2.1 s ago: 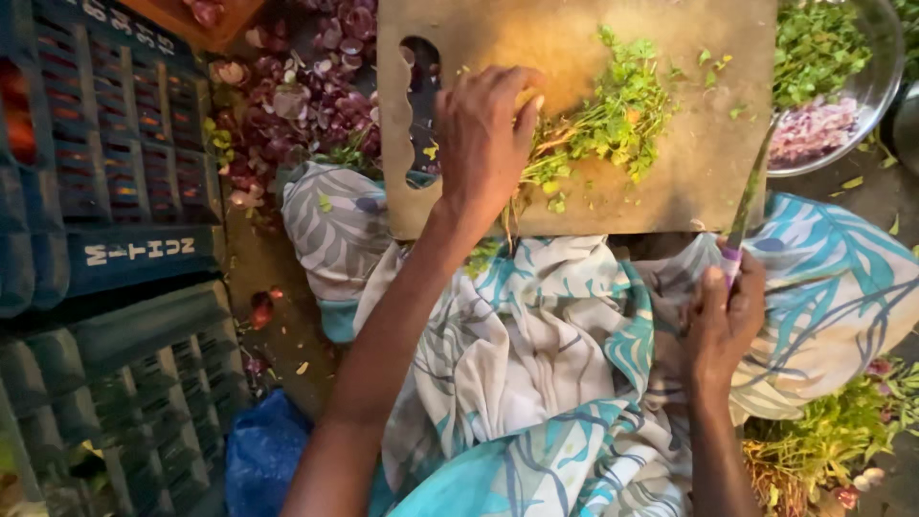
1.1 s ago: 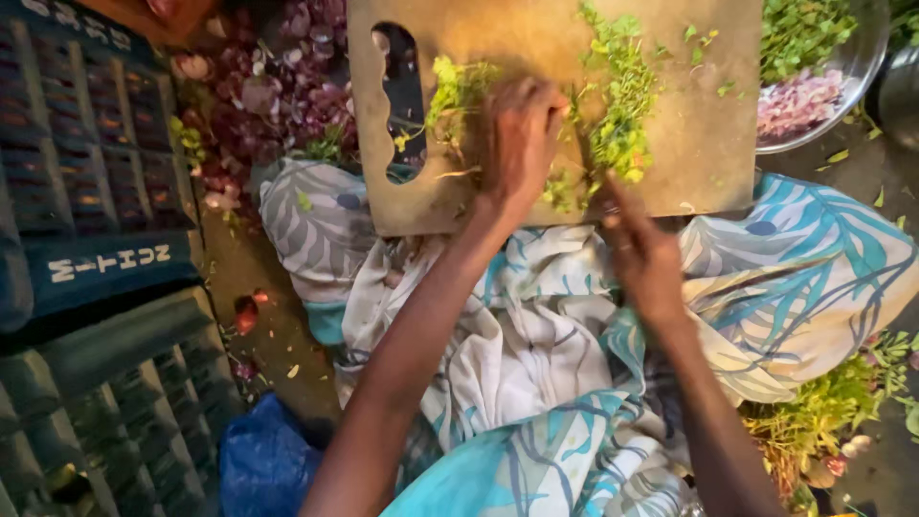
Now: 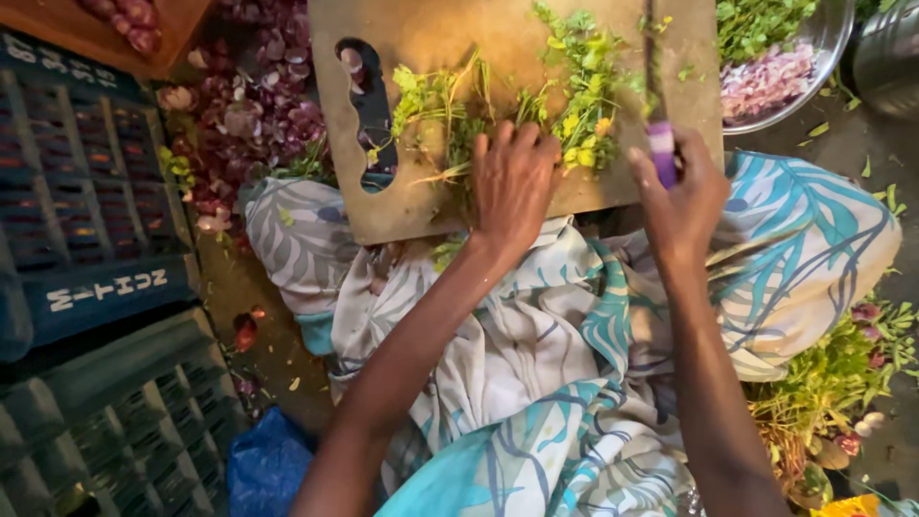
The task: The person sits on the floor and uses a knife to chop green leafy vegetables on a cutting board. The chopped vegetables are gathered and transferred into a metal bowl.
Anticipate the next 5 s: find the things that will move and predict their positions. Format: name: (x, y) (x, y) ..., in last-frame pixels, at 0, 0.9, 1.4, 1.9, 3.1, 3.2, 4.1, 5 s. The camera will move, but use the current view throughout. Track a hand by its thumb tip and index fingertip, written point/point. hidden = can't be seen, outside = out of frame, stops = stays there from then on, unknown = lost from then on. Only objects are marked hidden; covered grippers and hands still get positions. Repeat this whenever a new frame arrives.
purple-handled knife: (658, 112) (594, 161) (702, 129) (685, 150) (503, 414) stops
bunch of coriander stems: (452, 122) (458, 143) (466, 138) (463, 147) (456, 169) (456, 169) (375, 103) hidden
blue plastic bag: (269, 464) (269, 464) (269, 464) (269, 464) (269, 464) (269, 464) (269, 464) outside
left hand: (564, 181)/(552, 164) (431, 210)/(423, 175) (433, 167)/(427, 133) (425, 31)/(414, 17) (508, 305)/(506, 305) (499, 335)/(497, 334) (384, 134)/(406, 108) (276, 422)/(274, 413)
right hand: (634, 154)/(658, 133) (598, 199)/(589, 186) (681, 151)/(679, 144) (664, 172)/(658, 165) (557, 300)/(525, 255) (544, 336)/(535, 322) (648, 128)/(650, 83) (388, 369)/(361, 348)

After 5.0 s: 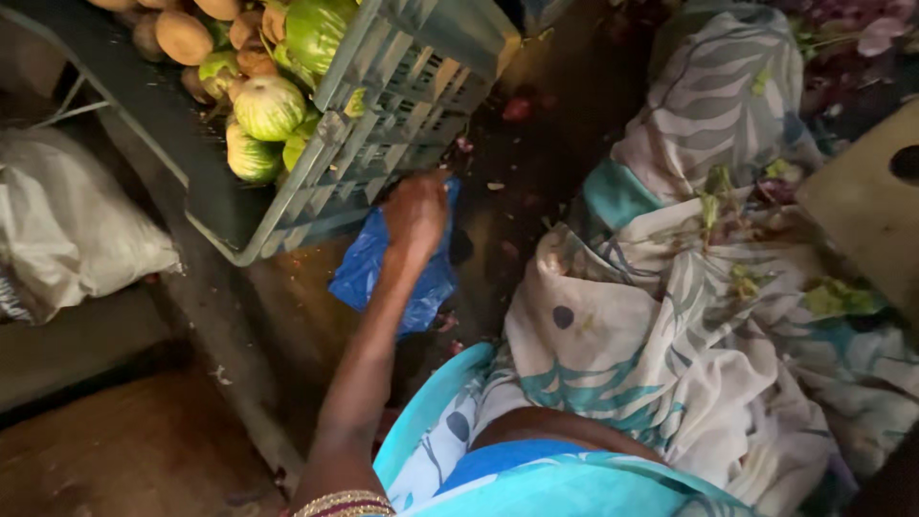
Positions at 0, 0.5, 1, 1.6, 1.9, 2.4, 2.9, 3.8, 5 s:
purple-handled knife: (886, 438) (886, 438) (886, 438) (886, 438) (886, 438) (886, 438) (886, 438) (886, 438) outside
blue plastic bag: (391, 270) (390, 271) (474, 204) (452, 234) outside outside stops
coriander sprig with root: hidden hidden hidden outside outside (839, 274) hidden hidden hidden
right hand: (638, 253)/(637, 213) (854, 261)/(876, 220) (772, 70)/(778, 52) outside outside (818, 318)/(823, 284) outside outside (824, 421)/(841, 396)

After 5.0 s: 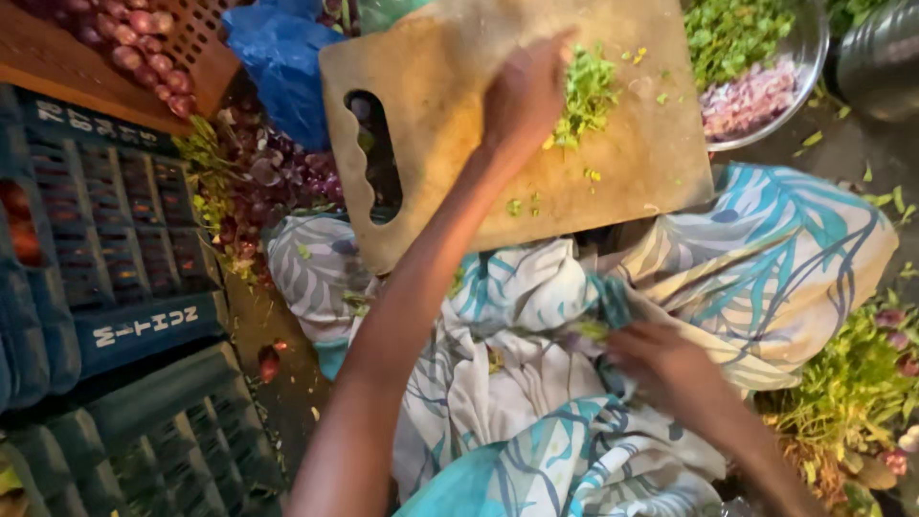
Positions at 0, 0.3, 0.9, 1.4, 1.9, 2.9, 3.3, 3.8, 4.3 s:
purple-handled knife: (574, 337) (676, 290) (695, 144) (609, 128) (566, 144) (583, 134) (599, 147) (572, 90) (593, 93)
bunch of coriander leaves: (583, 95) (589, 84) (579, 92) (579, 91) (560, 104) (571, 100) (583, 107) (582, 76) (583, 85)
left hand: (555, 53)/(563, 22) (580, 103)/(570, 87) (568, 51)/(568, 50) (555, 94)/(550, 55) (520, 56)/(524, 28) (546, 101)/(559, 75) (559, 120)/(561, 110) (568, 120)/(565, 101) (559, 100)/(564, 95)
right hand: (618, 367)/(607, 342) (730, 314)/(716, 279) (678, 187)/(686, 165) (603, 183)/(619, 131) (573, 205)/(576, 150) (591, 187)/(600, 141) (595, 220)/(608, 178) (587, 179)/(594, 126) (594, 173)/(609, 127)

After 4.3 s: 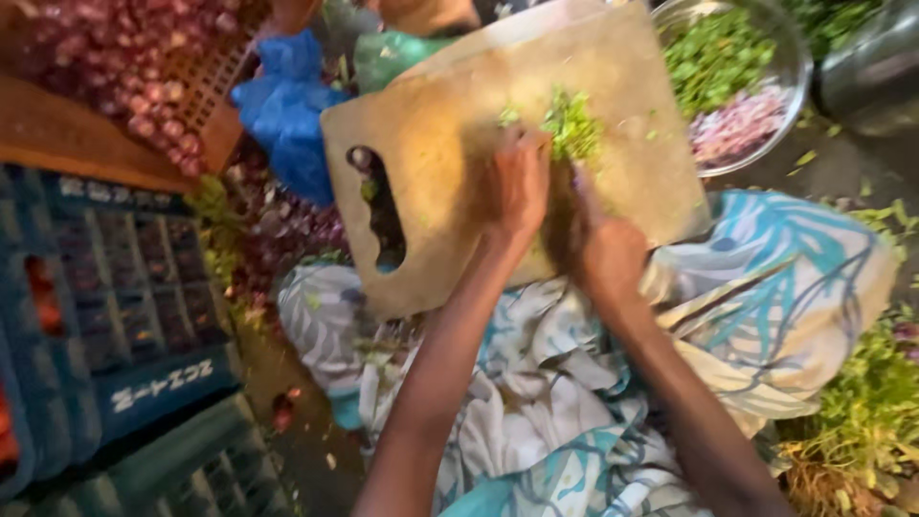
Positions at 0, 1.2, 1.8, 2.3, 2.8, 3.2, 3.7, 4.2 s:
purple-handled knife: (573, 165) (594, 203) (682, 177) (646, 183) (666, 184) (599, 175) (556, 214) (555, 199)
bunch of coriander leaves: (569, 125) (567, 140) (557, 125) (570, 143) (565, 128) (562, 128) (548, 148) (559, 138)
blue plastic bag: (287, 126) (287, 126) (287, 126) (241, 109) (228, 152) stops
left hand: (546, 141)/(551, 136) (537, 152)/(538, 143) (608, 192)/(606, 185) (314, 149)/(276, 119) (578, 152)/(572, 84) (541, 117)/(524, 100) (535, 158)/(540, 147) (529, 154)/(534, 146)
right hand: (586, 209)/(597, 165) (600, 254)/(608, 215) (674, 221)/(685, 179) (636, 229)/(653, 192) (664, 227)/(675, 195) (603, 210)/(616, 174) (565, 264)/(569, 210) (570, 246)/(566, 194)

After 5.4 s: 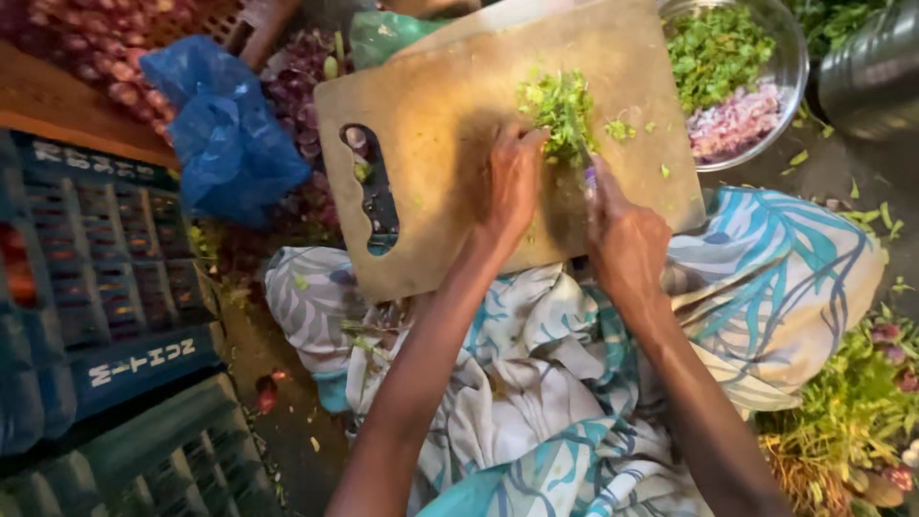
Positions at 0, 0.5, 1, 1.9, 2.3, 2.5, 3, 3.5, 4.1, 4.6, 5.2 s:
left hand: (538, 139)/(546, 127) (536, 134)/(541, 124) (555, 138)/(556, 116) (508, 177)/(514, 146) (495, 182)/(499, 155) (504, 185)/(509, 159) (473, 197)/(473, 172) (321, 231)/(308, 209) (287, 255)/(288, 245) stops
right hand: (591, 198)/(596, 156) (595, 197)/(598, 158) (592, 212)/(604, 165) (745, 48)/(760, 1) (775, 17)/(775, 1) (785, 8)/outside outside (718, 58)/(710, 35) (789, 3)/outside (748, 31)/(750, 22) (770, 32)/(777, 10)

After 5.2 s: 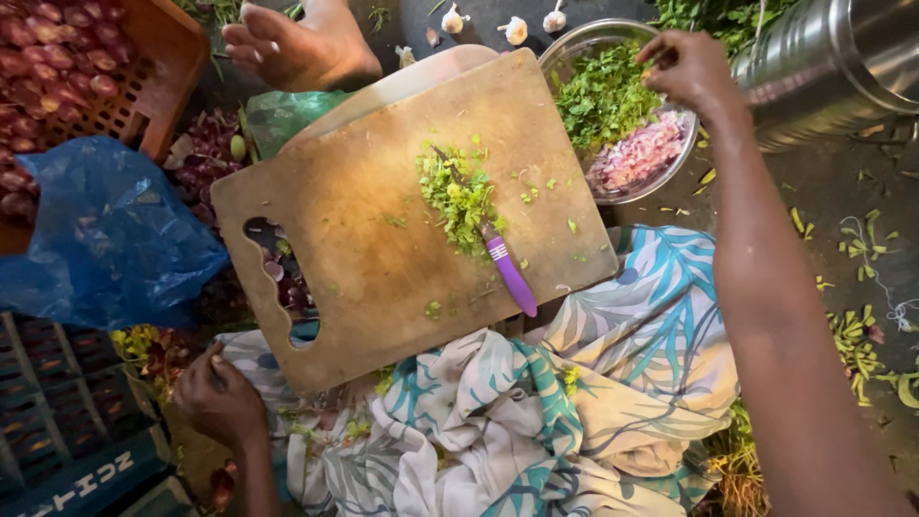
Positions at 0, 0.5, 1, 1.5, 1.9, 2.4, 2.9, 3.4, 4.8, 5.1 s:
purple-handled knife: (488, 233) (488, 233) (488, 233) (488, 233) (488, 233) (488, 233) (488, 233) (488, 233) (519, 226) (510, 240)
left hand: (216, 363)/(219, 351) (215, 360)/(217, 348) (216, 357)/(218, 347) (215, 363)/(217, 347) (215, 360)/(217, 348) (217, 360)/(220, 346) (211, 357)/(215, 345) (213, 359)/(213, 348) (413, 242)/(412, 228) (436, 281)/(406, 303)
right hand: (641, 78)/(642, 59) (613, 72)/(615, 60) (640, 94)/(632, 87) (661, 62)/(659, 57) (626, 54)/(620, 60) (653, 42)/(645, 25) (626, 60)/(621, 54) (624, 37)/(627, 34) (547, 257)/(543, 236) (532, 263)/(540, 246)

